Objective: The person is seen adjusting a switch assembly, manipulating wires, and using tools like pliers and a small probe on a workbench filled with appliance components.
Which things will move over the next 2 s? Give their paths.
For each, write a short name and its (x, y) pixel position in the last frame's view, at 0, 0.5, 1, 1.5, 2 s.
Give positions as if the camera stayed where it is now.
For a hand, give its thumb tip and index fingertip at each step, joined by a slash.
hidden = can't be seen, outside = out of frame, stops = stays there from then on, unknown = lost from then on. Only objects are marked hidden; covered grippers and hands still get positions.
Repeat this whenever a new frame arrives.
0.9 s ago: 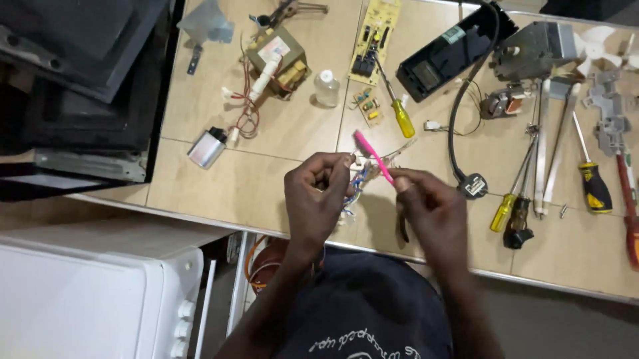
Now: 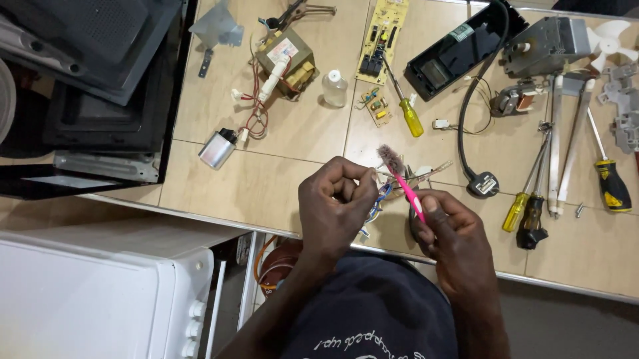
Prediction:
pink toothbrush: (404, 185) (398, 185) (445, 170) (518, 147) (411, 141)
switch assembly with colored wires: (381, 194) (377, 200) (340, 196) (340, 193) (349, 193)
left hand: (373, 177)/(370, 189) (371, 170)/(376, 174) (321, 164)/(331, 170) (369, 183)/(369, 177) (366, 188)/(370, 194)
right hand: (424, 198)/(409, 202) (418, 206)/(404, 203) outside (465, 199)/(454, 219) (381, 190)/(379, 192)

